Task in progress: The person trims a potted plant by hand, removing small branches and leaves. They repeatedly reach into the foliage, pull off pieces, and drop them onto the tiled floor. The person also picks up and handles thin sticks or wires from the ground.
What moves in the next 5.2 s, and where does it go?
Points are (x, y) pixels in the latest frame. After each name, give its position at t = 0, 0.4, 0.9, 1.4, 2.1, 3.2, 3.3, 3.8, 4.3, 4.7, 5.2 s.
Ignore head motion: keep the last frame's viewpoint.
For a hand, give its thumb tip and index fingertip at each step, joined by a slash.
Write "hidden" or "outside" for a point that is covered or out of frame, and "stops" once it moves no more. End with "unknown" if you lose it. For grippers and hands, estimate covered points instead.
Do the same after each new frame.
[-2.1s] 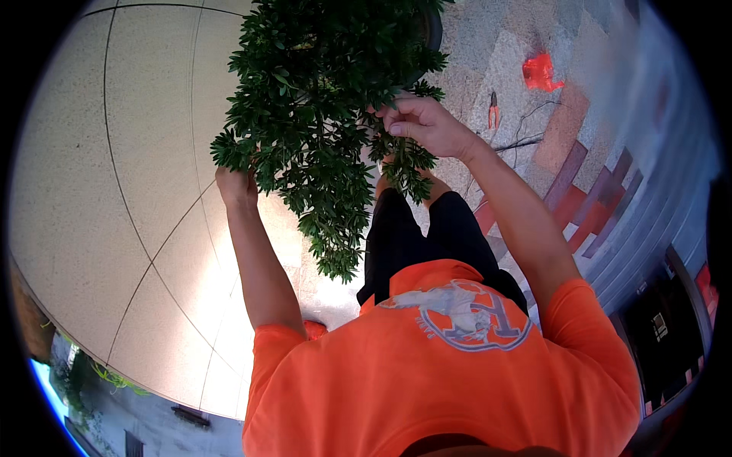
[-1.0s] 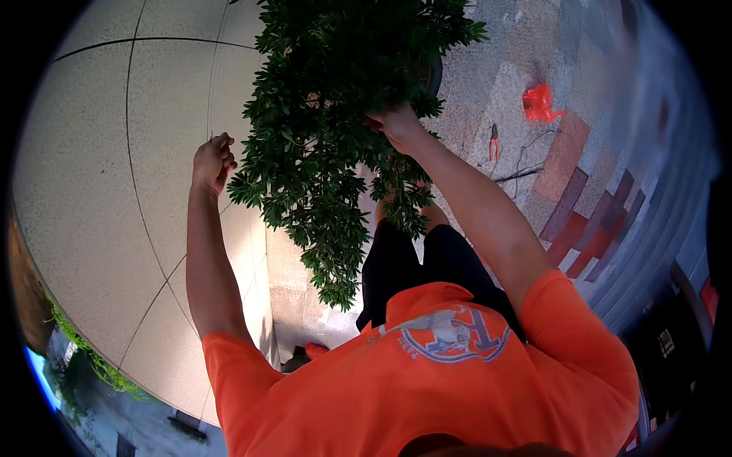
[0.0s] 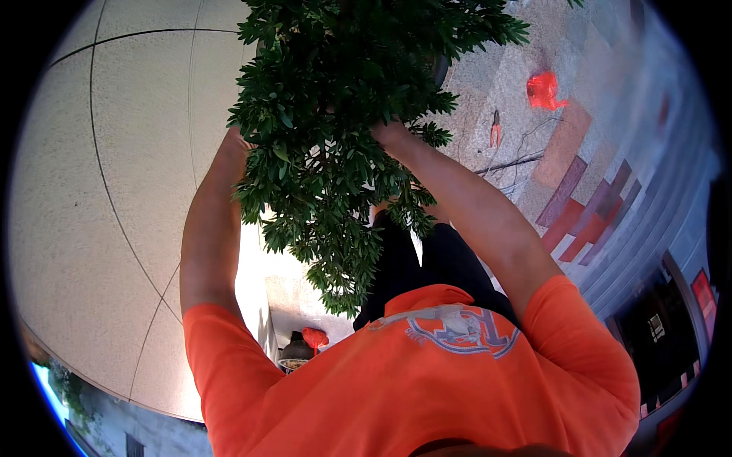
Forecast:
left hand: (291, 87)/(301, 85) (292, 84)/(305, 81) (294, 79)/(308, 75) (276, 94)/(291, 86) (279, 79)/(297, 72) (290, 90)/(302, 75) (290, 87)/(304, 70) unknown
right hand: (341, 118)/(335, 99) (348, 116)/(339, 100) (339, 118)/(329, 103) (346, 108)/(339, 104) (332, 107)/(327, 106) (335, 111)/(331, 104) (338, 107)/(335, 99) (354, 124)/(347, 109) (342, 111)/(338, 96) (349, 120)/(346, 105) (327, 99)/(329, 86)

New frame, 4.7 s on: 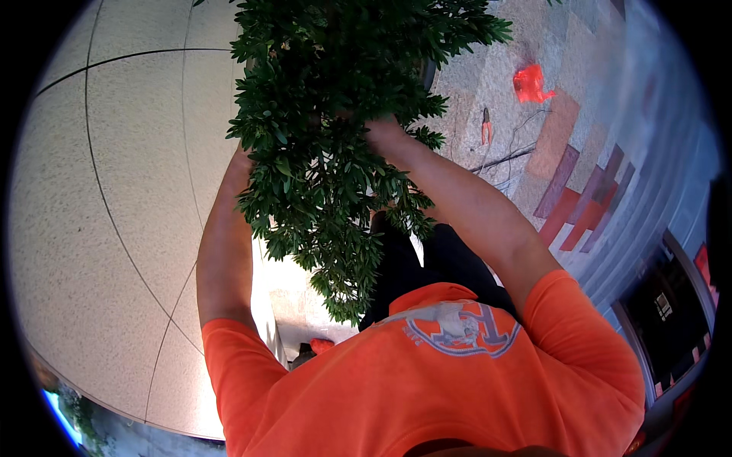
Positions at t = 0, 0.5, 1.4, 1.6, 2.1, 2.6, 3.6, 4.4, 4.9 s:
right hand: (343, 131)/(339, 117) (321, 113)/(322, 99) (336, 113)/(334, 106) (337, 115)/(337, 106) (318, 121)/(319, 116) (341, 119)/(324, 106) (328, 118)/(328, 114) (365, 136)/(360, 125) (448, 159)/(451, 163)

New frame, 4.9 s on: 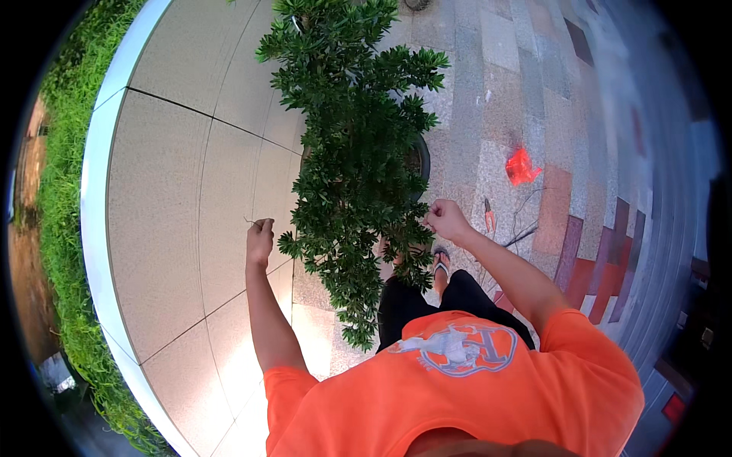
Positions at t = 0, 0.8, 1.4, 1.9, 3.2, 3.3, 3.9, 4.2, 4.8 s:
short dark bent wire: (256, 222) (464, 301) (487, 359) (519, 357) (582, 259) (581, 238) (571, 139) (554, 75) (522, 16)
left hand: (269, 219)/(273, 223) (471, 311)/(462, 295) (481, 376)/(482, 364) (514, 367)/(512, 362) (580, 267)/(573, 268) (579, 243)/(569, 246) (569, 143)/(559, 146) (551, 87)/(546, 87) (522, 26)/(519, 26)
right hand: (427, 214)/(430, 217) (471, 314)/(465, 309) (492, 349)/(489, 352) (531, 342)/(529, 344) (587, 264)/(588, 260) (587, 242)/(591, 239) (583, 144)/(581, 146) (566, 74)/(566, 77) (532, 14)/(533, 16)

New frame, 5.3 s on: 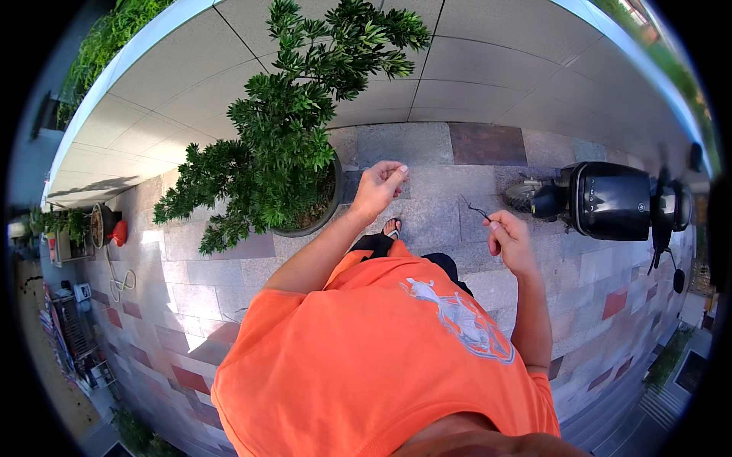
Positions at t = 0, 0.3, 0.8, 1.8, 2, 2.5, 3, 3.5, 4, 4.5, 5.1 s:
short dark bent wire: (478, 210) (515, 157) (508, 83) outside outside outside outside outside outside outside outside
left hand: (404, 169)/(403, 167) (361, 113)/(359, 118) (320, 93)/(322, 92) (317, 99)/(321, 96) (309, 96)/(309, 85) (307, 98)/(314, 94) (313, 94)/(316, 91) (318, 84)/(322, 79) (322, 85)/(323, 83) (323, 88)/(323, 87) (328, 88)/(326, 90)
right hand: (492, 223)/(486, 227) (520, 173)/(514, 173) (522, 90)/(516, 90) outside/(387, 8) (385, 7)/(374, 7) (375, 16)/(366, 16) (371, 15)/(365, 17) (372, 13)/(365, 15) (380, 4)/(370, 6) outside/(383, 2) (393, 2)/(389, 5)

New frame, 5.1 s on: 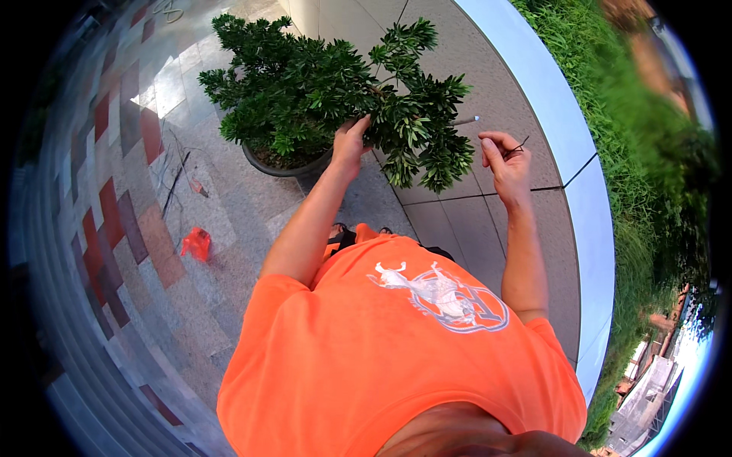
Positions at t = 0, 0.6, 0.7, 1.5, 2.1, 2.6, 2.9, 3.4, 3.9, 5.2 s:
short dark bent wire: (516, 149) (510, 146) (511, 144) (508, 148) (504, 148) (490, 151) (489, 128) (473, 126) (493, 117) (479, 111)
left hand: (365, 117)/(368, 117) (361, 114)/(367, 115) (361, 114)/(368, 115) (350, 119)/(358, 120) (397, 151)/(339, 112) (384, 152)/(320, 113) (356, 153)/(286, 133) (334, 172)/(270, 166) (388, 153)/(326, 120) (212, 212)/(215, 205)
right hand: (484, 140)/(480, 137) (480, 139)/(474, 137) (479, 139)/(473, 137) (479, 143)/(473, 140) (476, 139)/(469, 135) (472, 135)/(466, 126) (471, 114)/(472, 88) (476, 123)/(478, 98) (478, 103)/(472, 80) (487, 92)/(468, 79)

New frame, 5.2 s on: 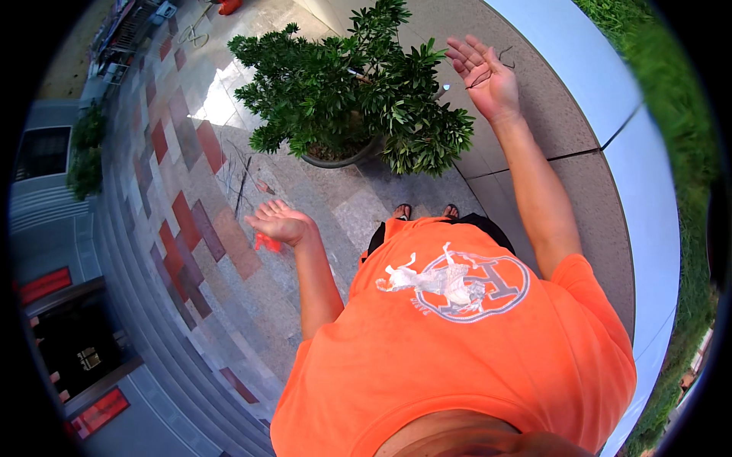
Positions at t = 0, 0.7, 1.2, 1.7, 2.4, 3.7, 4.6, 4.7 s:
short dark bent wire: (489, 71) (509, 85) (513, 93) (493, 65) (480, 59) (477, 86) (486, 129) (481, 130)
left hand: (245, 219)/(256, 210) (321, 166)/(327, 164) (356, 138)/(347, 131) (416, 140)/(406, 108) (402, 147)/(389, 121) (364, 92)/(368, 84) (369, 88)/(371, 82) (371, 88)/(372, 80)
right hand: (490, 48)/(466, 38) (481, 82)/(468, 79) (481, 94)/(470, 88) (469, 65)/(445, 62) (465, 56)/(441, 56) (460, 88)/(448, 87) (466, 139)/(463, 122) (457, 137)/(456, 125)

